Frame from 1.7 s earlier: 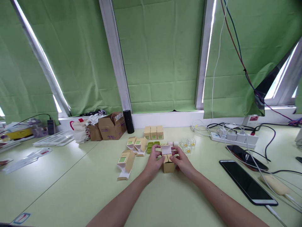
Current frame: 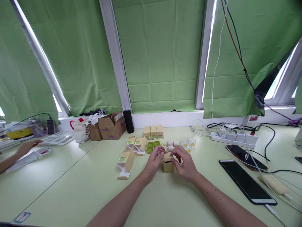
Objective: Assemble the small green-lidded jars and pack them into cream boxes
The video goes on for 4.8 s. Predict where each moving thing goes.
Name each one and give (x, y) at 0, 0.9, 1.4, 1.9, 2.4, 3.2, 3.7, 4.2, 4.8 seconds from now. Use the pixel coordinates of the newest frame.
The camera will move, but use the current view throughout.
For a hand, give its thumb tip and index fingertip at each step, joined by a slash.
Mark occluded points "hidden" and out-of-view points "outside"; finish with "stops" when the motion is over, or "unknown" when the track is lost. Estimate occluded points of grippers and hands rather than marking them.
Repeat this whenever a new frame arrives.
cream cardboard box: (168, 163) (168, 164) (168, 163) (169, 163) (167, 162) (168, 160) (168, 159) (171, 159) (170, 133)
left hand: (165, 152)/(165, 151) (167, 157)/(166, 152) (167, 159)/(167, 153) (167, 159)/(167, 153) (160, 151)/(161, 150) (159, 153)/(160, 150) (159, 151)/(160, 149) (170, 164)/(176, 150) (166, 137)/(173, 127)
right hand: (171, 160)/(171, 158) (172, 156)/(171, 153) (172, 158)/(170, 153) (172, 160)/(170, 152) (177, 158)/(173, 148) (176, 156)/(174, 148) (179, 162)/(175, 161) stops

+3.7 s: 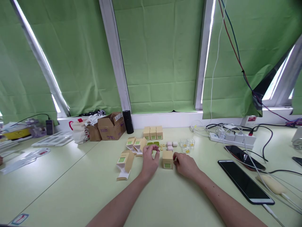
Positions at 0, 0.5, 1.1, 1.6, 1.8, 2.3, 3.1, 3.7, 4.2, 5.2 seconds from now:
cream cardboard box: (168, 160) (170, 160) (169, 134) (168, 131) (167, 131) stops
left hand: (158, 152)/(159, 150) (169, 165)/(175, 150) (166, 137)/(172, 127) (168, 135)/(171, 130) (169, 136)/(171, 133) (175, 144)/(173, 138) (176, 139)/(170, 130) (176, 138)/(169, 128) (177, 135)/(173, 130) (145, 151)/(147, 153)

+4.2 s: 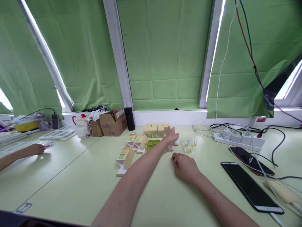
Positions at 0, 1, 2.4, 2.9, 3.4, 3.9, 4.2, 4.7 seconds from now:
green square jar lid: (149, 148) (149, 148) (163, 153) (168, 152) stops
left hand: (178, 134)/(175, 128) (145, 149)/(147, 151) (158, 156)/(160, 160) (161, 156)/(165, 152) (161, 156)/(166, 149) (162, 153)/(165, 146) (163, 152)/(164, 148) (162, 151)/(164, 151)
right hand: (177, 163)/(175, 161) (176, 163)/(174, 162) (171, 160)/(169, 151) (171, 157)/(169, 147) (170, 156)/(170, 147) (170, 156)/(171, 144) (170, 157)/(170, 144) (170, 156)/(168, 146)

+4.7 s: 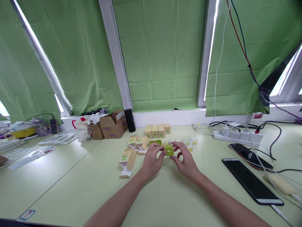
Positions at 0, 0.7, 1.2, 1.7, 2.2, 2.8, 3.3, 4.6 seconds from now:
green square jar lid: (169, 150) (170, 150) (170, 151) (168, 153) (160, 145) (159, 144) (159, 144) (165, 149)
left hand: (165, 150)/(166, 150) (163, 153)/(166, 145) (163, 155)/(170, 146) (164, 156)/(171, 149) (160, 150)/(158, 140) (160, 150)/(156, 140) (160, 150)/(157, 140) (164, 154)/(163, 144)
right hand: (173, 155)/(170, 145) (172, 155)/(171, 147) (171, 156)/(171, 148) (171, 155)/(170, 146) (173, 159)/(168, 155) (167, 156)/(164, 154) (169, 161)/(162, 162) (175, 145)/(175, 146)

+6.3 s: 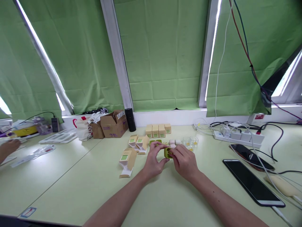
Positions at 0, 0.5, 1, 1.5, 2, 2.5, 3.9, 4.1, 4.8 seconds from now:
left hand: (167, 159)/(169, 148) (167, 160)/(169, 149) (168, 160)/(170, 149) (167, 157)/(169, 147) (168, 156)/(167, 145) (165, 151)/(166, 151) (164, 150)/(164, 153) stops
right hand: (173, 153)/(170, 153) (173, 153)/(170, 154) (173, 153)/(169, 156) (174, 155)/(168, 151) (173, 155)/(167, 145) stops

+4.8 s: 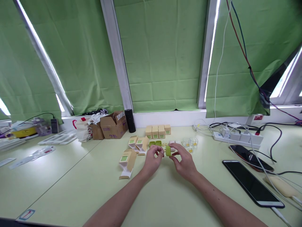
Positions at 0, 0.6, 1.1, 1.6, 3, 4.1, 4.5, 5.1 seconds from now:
small gold loop pull tab: (164, 151) (166, 149) (169, 151) (168, 150) (168, 150) (169, 143) (166, 145) (164, 151)
left hand: (164, 150)/(163, 154) (159, 148)/(160, 147) (166, 157)/(167, 146) (165, 156)/(166, 146) (165, 155)/(166, 146) (164, 152)/(165, 146) (164, 155)/(165, 144) (165, 155)/(167, 147)
right hand: (172, 155)/(169, 146) (175, 154)/(169, 144) (173, 156)/(168, 148) (173, 155)/(166, 151) (173, 155)/(165, 151) (172, 152)/(169, 149) (173, 149)/(171, 152) (174, 148)/(172, 153)

